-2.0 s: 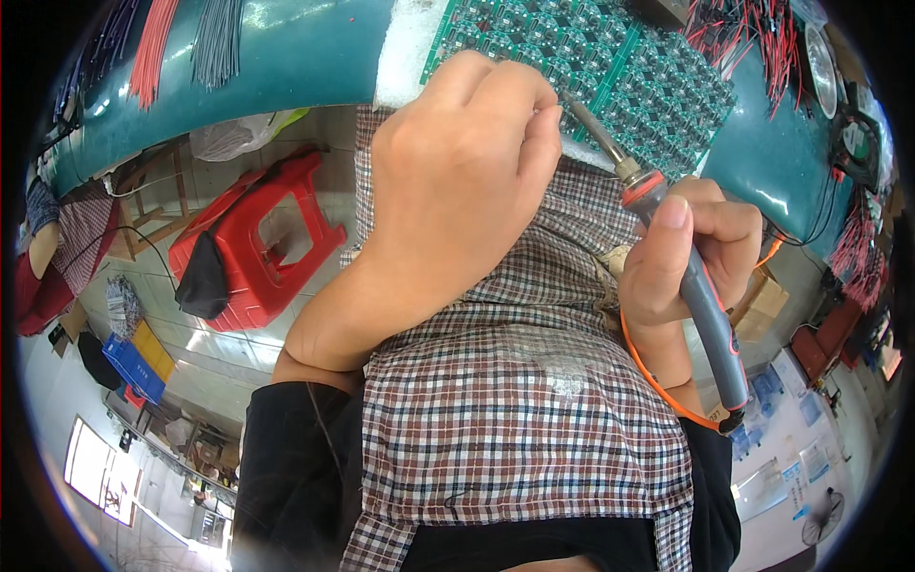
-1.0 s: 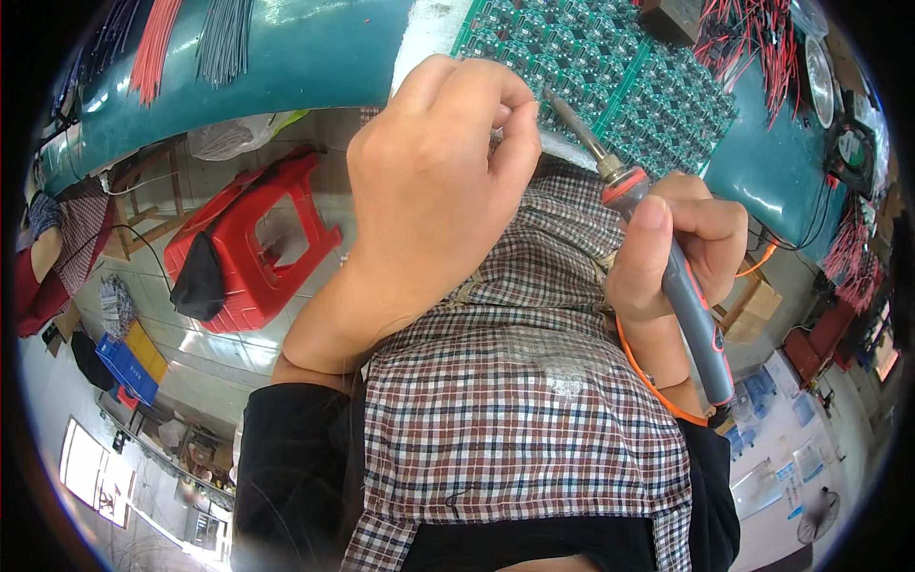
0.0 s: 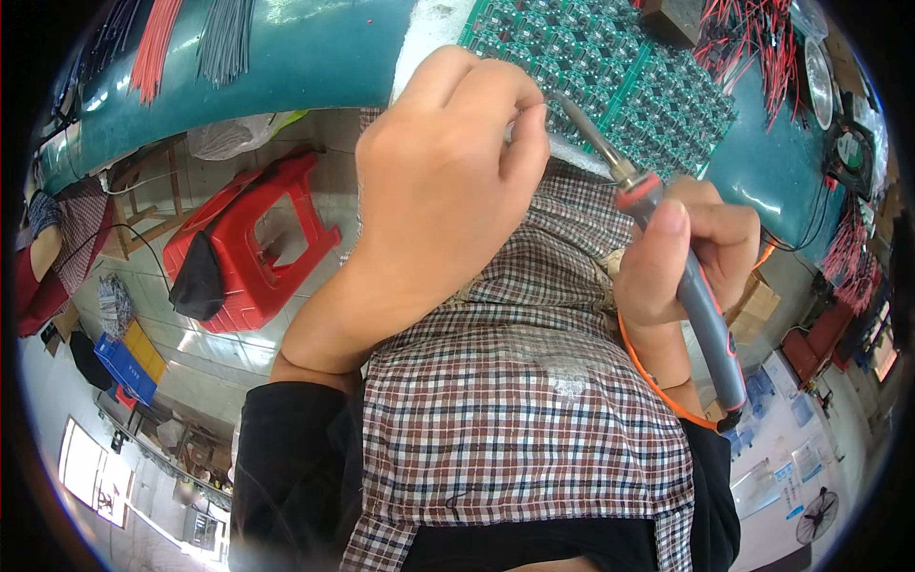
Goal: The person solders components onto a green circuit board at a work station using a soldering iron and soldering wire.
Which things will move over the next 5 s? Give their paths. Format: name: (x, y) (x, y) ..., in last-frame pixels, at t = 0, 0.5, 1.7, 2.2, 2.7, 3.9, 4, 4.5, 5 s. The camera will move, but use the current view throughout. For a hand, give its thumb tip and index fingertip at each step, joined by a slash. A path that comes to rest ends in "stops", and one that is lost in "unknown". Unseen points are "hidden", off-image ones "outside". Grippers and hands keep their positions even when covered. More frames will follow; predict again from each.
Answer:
grey and red soldering iron: (663, 229) (640, 254) (619, 236) (618, 237) (624, 235) (634, 211) (634, 211) (634, 211) (641, 214)
thin solder wire: (552, 100) (526, 126) (500, 115) (506, 116) (509, 115) (513, 87) (515, 87) (520, 89) (523, 88)
left hand: (518, 112)/(519, 103) (503, 147)/(497, 140) (480, 133)/(475, 126) (487, 135)/(482, 129) (488, 134)/(485, 127) (491, 101)/(487, 91) stops
right hand: (665, 207)/(683, 225) (620, 232)/(660, 245) (590, 216)/(638, 223) (591, 215)/(636, 222) (599, 216)/(645, 222) (607, 190)/(657, 199) (606, 191)/(658, 200) (610, 191)/(659, 199) (616, 191)/(666, 201)

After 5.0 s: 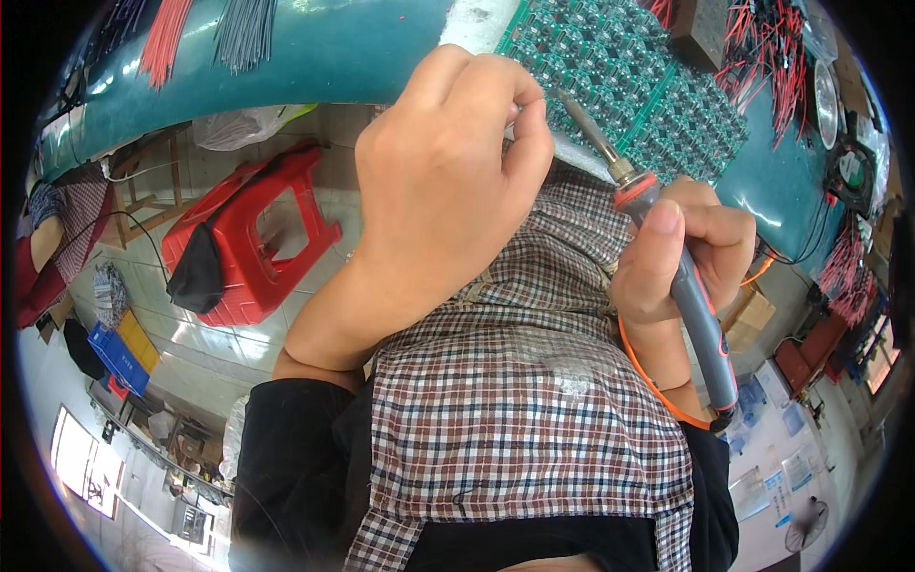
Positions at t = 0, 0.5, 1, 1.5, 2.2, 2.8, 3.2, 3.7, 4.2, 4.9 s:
grey and red soldering iron: (658, 227) (658, 225) (654, 232) (638, 212) (646, 213) (647, 211) (655, 243) (627, 237) (634, 248) (635, 241)
thin solder wire: (550, 97) (555, 97) (522, 88) (529, 84) (533, 84) (535, 86) (512, 107) (509, 112) (515, 114) (520, 112)
left hand: (516, 106)/(516, 100) (525, 106)/(525, 100) (494, 101)/(492, 94) (504, 101)/(500, 93) (503, 96)/(501, 86) (506, 96)/(500, 89) (483, 115)/(481, 109) (482, 128)/(480, 123) (498, 135)/(492, 131) (502, 129)/(493, 125)
right hand: (635, 205)/(681, 217) (662, 201)/(677, 218) (636, 212)/(682, 222) (609, 193)/(662, 200) (621, 192)/(671, 204) (620, 189)/(674, 200) (638, 224)/(682, 235) (601, 218)/(645, 226) (607, 228)/(654, 236) (609, 221)/(656, 230)

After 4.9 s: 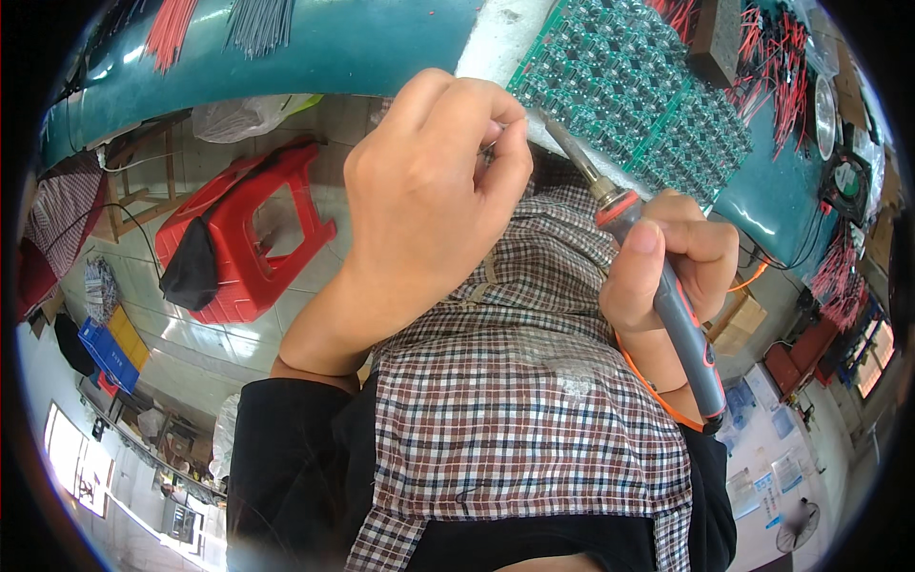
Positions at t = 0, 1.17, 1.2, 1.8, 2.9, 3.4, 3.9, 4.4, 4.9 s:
grey and red soldering iron: (640, 243) (667, 278) (673, 283) (673, 297) (670, 291) (680, 288) (677, 293) stops
thin solder wire: (533, 114) (540, 132) (547, 138) (618, 178) (615, 178) (617, 178) (615, 178) (615, 183) (622, 186)
left hand: (514, 131)/(507, 126) (511, 149)/(510, 144) (516, 152)/(516, 148) (585, 185)/(591, 186) (591, 180)/(599, 178) (592, 180)/(598, 180) (589, 180)/(597, 178) (586, 187)/(593, 184) (601, 188)/(606, 186)
right hand: (616, 223)/(660, 233) (653, 262)/(688, 269) (671, 274)/(695, 276) (676, 288)/(691, 290) (665, 276)/(687, 283) (672, 267)/(695, 281) (670, 276)/(695, 286) (669, 277)/(694, 290) (676, 288)/(687, 292)

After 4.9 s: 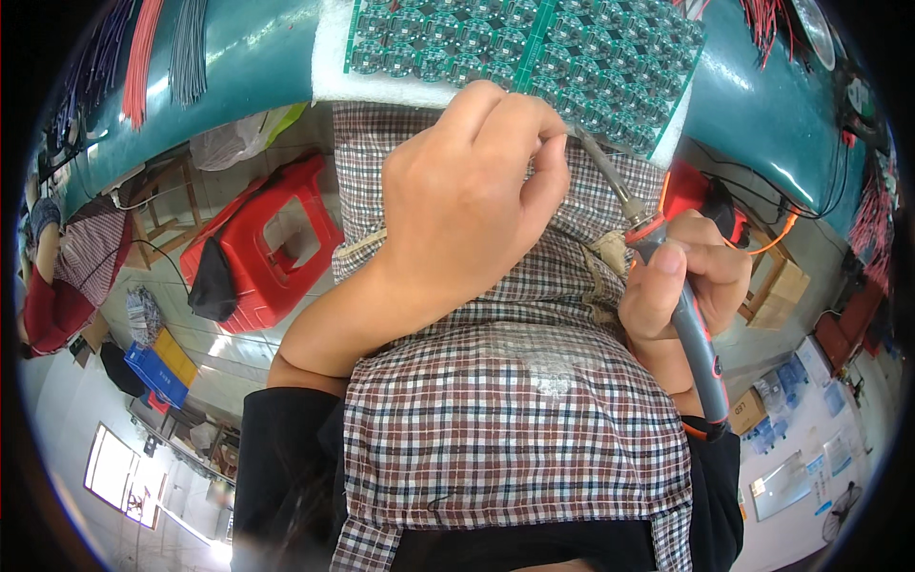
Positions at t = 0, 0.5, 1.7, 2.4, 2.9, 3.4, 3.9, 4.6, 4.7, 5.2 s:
grey and red soldering iron: (662, 262) (663, 259) (679, 275) (672, 267) (678, 267) (684, 281) (676, 274) (666, 270) (663, 266) (669, 275)
thin solder wire: (572, 133) (575, 133) (596, 145) (595, 141) (602, 143) (606, 152) (603, 149) (588, 144) stops
left hand: (548, 142)/(548, 136) (555, 143)/(552, 137) (566, 158)/(567, 153) (573, 156)/(572, 148) (578, 156)/(576, 150) (580, 167)/(578, 164) (578, 162)/(575, 157) (566, 155)/(563, 147) (565, 155)/(563, 147) (565, 165)/(565, 156)
right hand: (664, 250)/(684, 255) (659, 246)/(685, 252) (669, 257)/(701, 269) (676, 253)/(695, 260) (683, 253)/(698, 260) (679, 266)/(707, 276) (672, 258)/(696, 263) (653, 252)/(688, 262) (652, 248)/(685, 258) (661, 260)/(694, 268)

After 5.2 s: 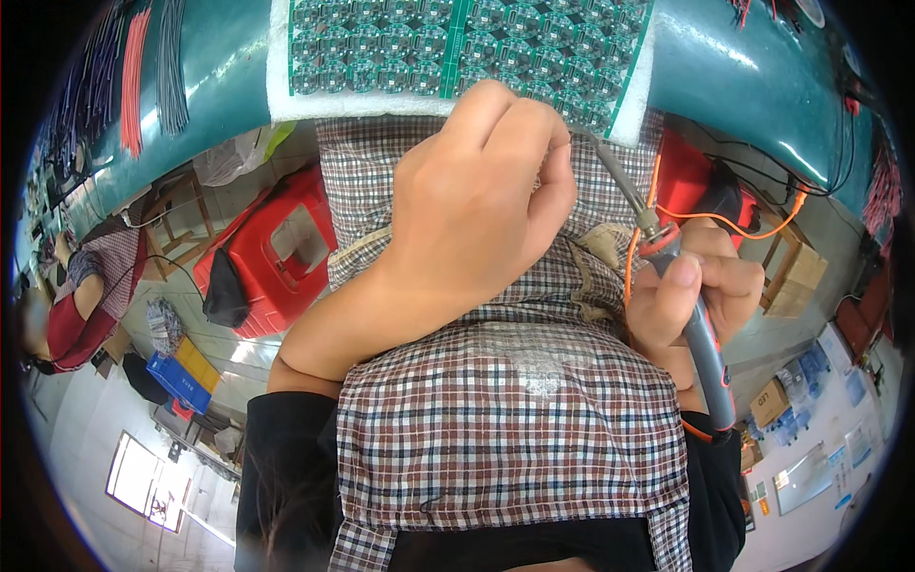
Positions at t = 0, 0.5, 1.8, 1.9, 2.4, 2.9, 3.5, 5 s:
grey and red soldering iron: (673, 270) (670, 271) (666, 264) (675, 258) (671, 243) (666, 241) (670, 239) (679, 244)
thin solder wire: (578, 137) (582, 141) (577, 138) (574, 133) (578, 111) (577, 112) (581, 109) (573, 106)
left hand: (554, 158)/(551, 149) (551, 155)/(553, 151) (549, 147)/(551, 144) (541, 140)/(545, 137) (545, 120)/(544, 116) stops
right hand: (664, 255)/(700, 262) (665, 256)/(695, 262) (657, 248)/(693, 255) (669, 248)/(699, 256) (663, 224)/(696, 233) (659, 227)/(689, 235) (659, 221)/(696, 229) (666, 219)/(701, 231)

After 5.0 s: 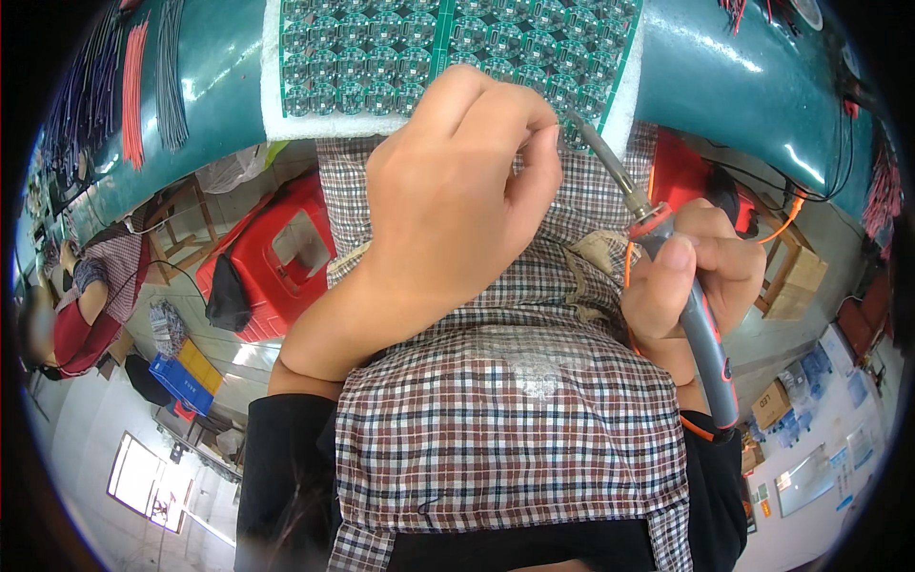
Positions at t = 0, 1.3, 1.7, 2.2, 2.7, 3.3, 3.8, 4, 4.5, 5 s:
grey and red soldering iron: (668, 256) (676, 255) (674, 249) (682, 252) (684, 250) (681, 255) (665, 243) (668, 242) (683, 247) (691, 242)
thin solder wire: (563, 120) (557, 114) (561, 116) (566, 115) (576, 118) (544, 112) (548, 110) (554, 109) (562, 109) (569, 111)
left hand: (539, 129)/(539, 127) (523, 126)/(524, 119) (542, 134)/(535, 128) (538, 125)/(536, 121) (546, 125)/(545, 121) (513, 125)/(512, 119) (520, 122)/(518, 111) (532, 125)/(523, 117) (538, 128)/(532, 118) (542, 122)/(541, 115)
right hand: (655, 232)/(691, 243) (661, 227)/(699, 241) (652, 220)/(699, 234) (685, 231)/(706, 247) (691, 225)/(707, 243) (671, 231)/(708, 241) (640, 218)/(688, 225) (644, 217)/(691, 224) (665, 217)/(708, 231) (675, 209)/(712, 227)

